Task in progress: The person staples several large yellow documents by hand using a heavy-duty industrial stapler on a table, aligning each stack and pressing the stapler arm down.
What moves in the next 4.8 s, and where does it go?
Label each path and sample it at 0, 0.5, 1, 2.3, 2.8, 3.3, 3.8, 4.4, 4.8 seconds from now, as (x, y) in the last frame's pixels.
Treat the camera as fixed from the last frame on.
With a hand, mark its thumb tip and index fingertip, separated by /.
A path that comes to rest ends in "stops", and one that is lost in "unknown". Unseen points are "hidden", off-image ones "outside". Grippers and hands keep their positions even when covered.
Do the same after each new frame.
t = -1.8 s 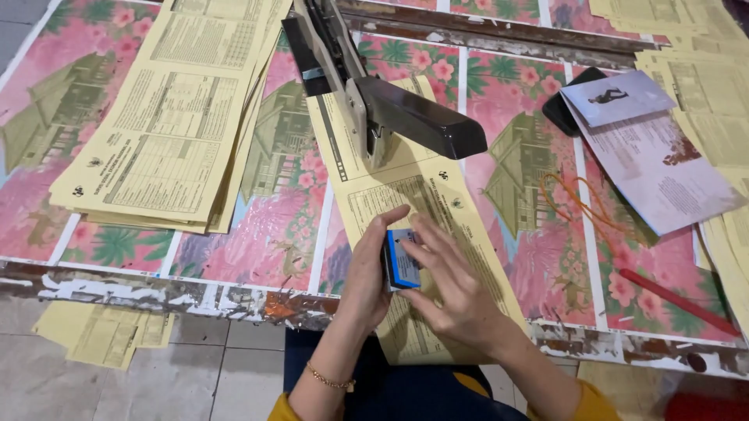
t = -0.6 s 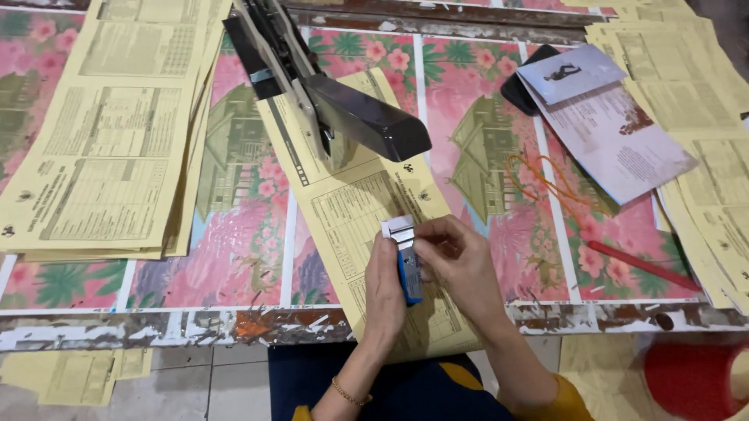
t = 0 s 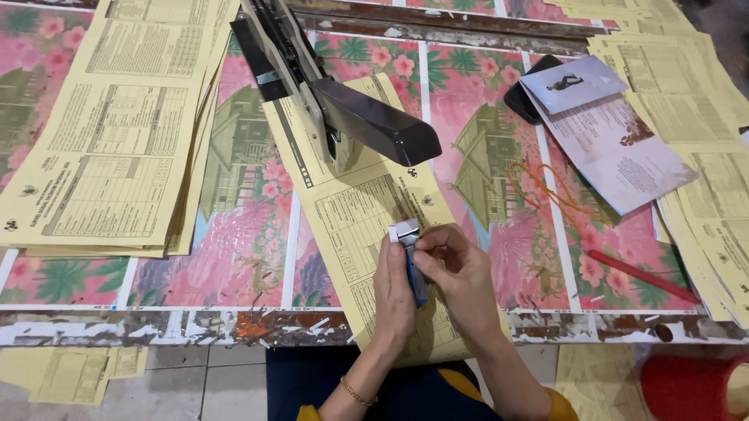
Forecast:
blue and white staple box: (412, 265) (420, 267) (442, 277) (479, 224) stops
strip of staples: (411, 241) (468, 226) hidden hidden hidden hidden hidden hidden (354, 48)
left hand: (392, 243)/(413, 225) (389, 236)/(430, 247) (418, 235)/(439, 243) (338, 206)/(325, 182) (337, 205)/(324, 180) (325, 203)/(298, 174) (315, 198)/(310, 177) stops
right hand: (412, 251)/(419, 246) (477, 231)/(469, 217) (447, 239)/(447, 247) (422, 161)/(423, 153) (403, 163)/(411, 168) (404, 152)/(414, 156) (438, 126)/(439, 129) (405, 87)/(406, 81) (355, 56)/(350, 28)

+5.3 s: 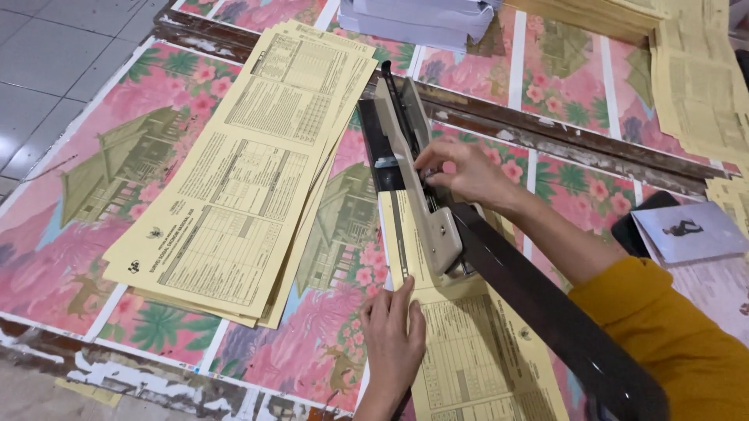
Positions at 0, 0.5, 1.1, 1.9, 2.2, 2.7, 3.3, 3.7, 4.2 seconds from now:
strip of staples: (428, 173) (423, 169) hidden hidden (492, 154) (504, 172) (490, 158) (460, 155) (424, 177)
right hand: (428, 181)/(417, 170) (427, 181)/(425, 164) (431, 187)/(421, 169) (427, 165)/(423, 167) (499, 143)/(496, 141) (513, 165)/(505, 164) (493, 160)/(483, 147) (465, 155)/(464, 146) (429, 185)/(424, 178)

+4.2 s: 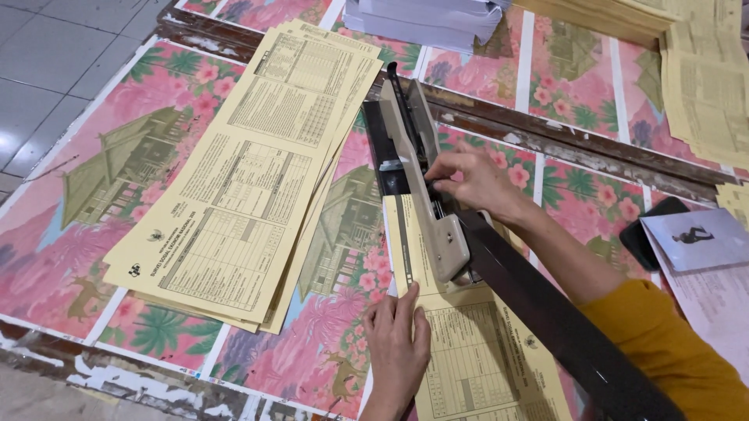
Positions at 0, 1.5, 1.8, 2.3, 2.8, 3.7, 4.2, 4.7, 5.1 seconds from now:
long yellow printed document set: (482, 341) (478, 340) (480, 344) (480, 349) (474, 343) (477, 341) (500, 391) (497, 410) (491, 406)
right hand: (434, 190)/(429, 183) (451, 212)/(435, 212) (486, 185)/(427, 190) (448, 208)/(432, 212) (460, 168)/(436, 187) (415, 133)/(410, 138) (494, 203)/(470, 178) (494, 370)/(493, 263) (490, 363)/(491, 266)

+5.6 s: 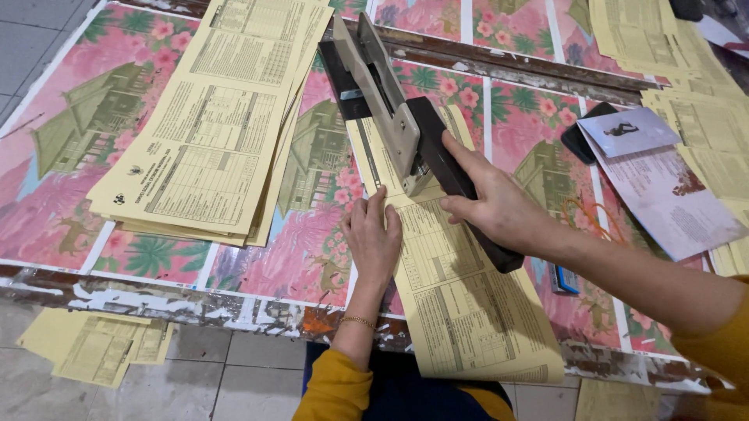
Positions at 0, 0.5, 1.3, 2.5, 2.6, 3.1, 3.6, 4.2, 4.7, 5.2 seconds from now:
long yellow printed document set: (451, 241) (450, 242) (436, 236) (472, 239) (472, 239) (458, 249) (439, 230) (454, 242) (418, 247) (402, 245)
left hand: (390, 211)/(385, 190) (390, 210)/(385, 191) (386, 207)/(386, 193) (324, 267)/(321, 260) (324, 267)/(321, 260) (382, 228)/(377, 201) (397, 207)/(391, 192) (395, 210)/(397, 197) (365, 216)/(338, 172) (361, 210)/(343, 171)
right hand: (444, 208)/(443, 134) (443, 203)/(439, 134) (430, 207)/(426, 139) (459, 204)/(430, 179) (457, 204)/(431, 180) (433, 221)/(430, 144) (428, 212)/(414, 182) (473, 97)/(446, 104) (432, 198)/(440, 169) (493, 107)/(477, 105)

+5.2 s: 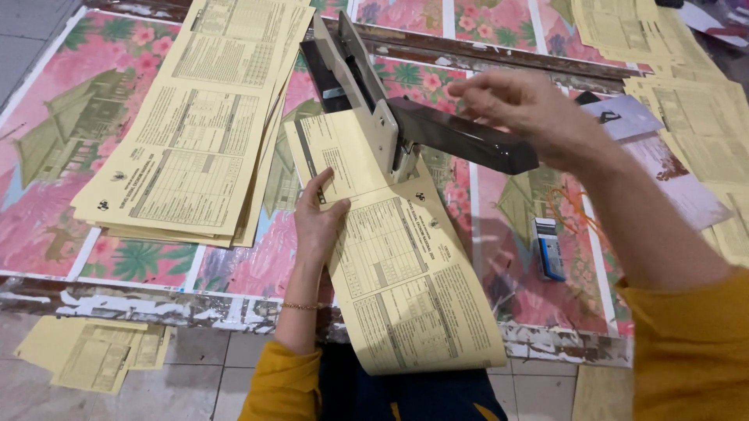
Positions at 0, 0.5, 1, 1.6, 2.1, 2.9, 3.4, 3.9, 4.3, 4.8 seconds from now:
long yellow printed document set: (384, 237) (386, 243) (390, 242) (389, 243) (387, 241) (395, 249) (358, 290) (354, 310) (368, 339) (350, 357)
left hand: (347, 206)/(328, 168) (347, 206)/(330, 172) (351, 208)/(336, 173) (352, 208)/(337, 174) (351, 208)/(335, 174) (355, 221)/(305, 169) (312, 272)/(233, 222) (308, 290)/(249, 243) (334, 300)/(326, 305) (271, 345)/(256, 368)
right hand: (467, 96)/(453, 96) (430, 217)/(413, 139) (434, 212)/(418, 137) (431, 208)/(415, 138) (428, 209)/(414, 138) (427, 153)/(413, 152) (404, 241)/(402, 228) (373, 261)/(373, 249) (369, 267)/(380, 240) (362, 265)/(360, 266)

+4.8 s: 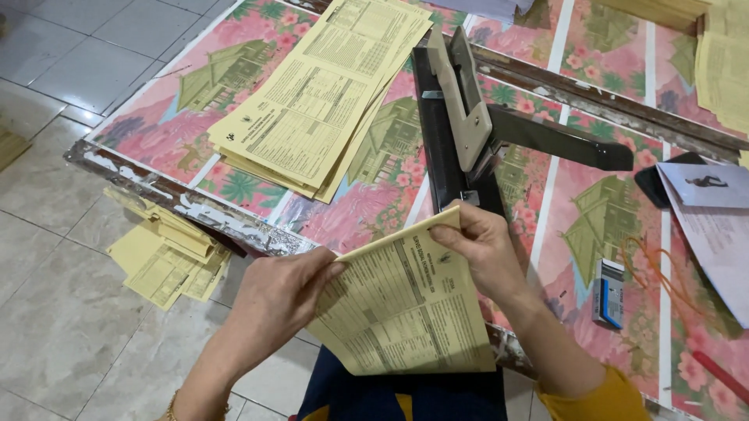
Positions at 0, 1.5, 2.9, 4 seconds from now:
blue and white staple box: (610, 295) (610, 295) (603, 271) (599, 270)
long yellow printed document set: (404, 302) (245, 87) (332, 84) (332, 84)
left hand: (341, 269)/(323, 285) (249, 154)/(234, 138) (387, 218)/(390, 206) (389, 213)/(389, 213)
right hand: (432, 232)/(430, 233) (496, 249)/(483, 231) (589, 284)/(603, 263) outside

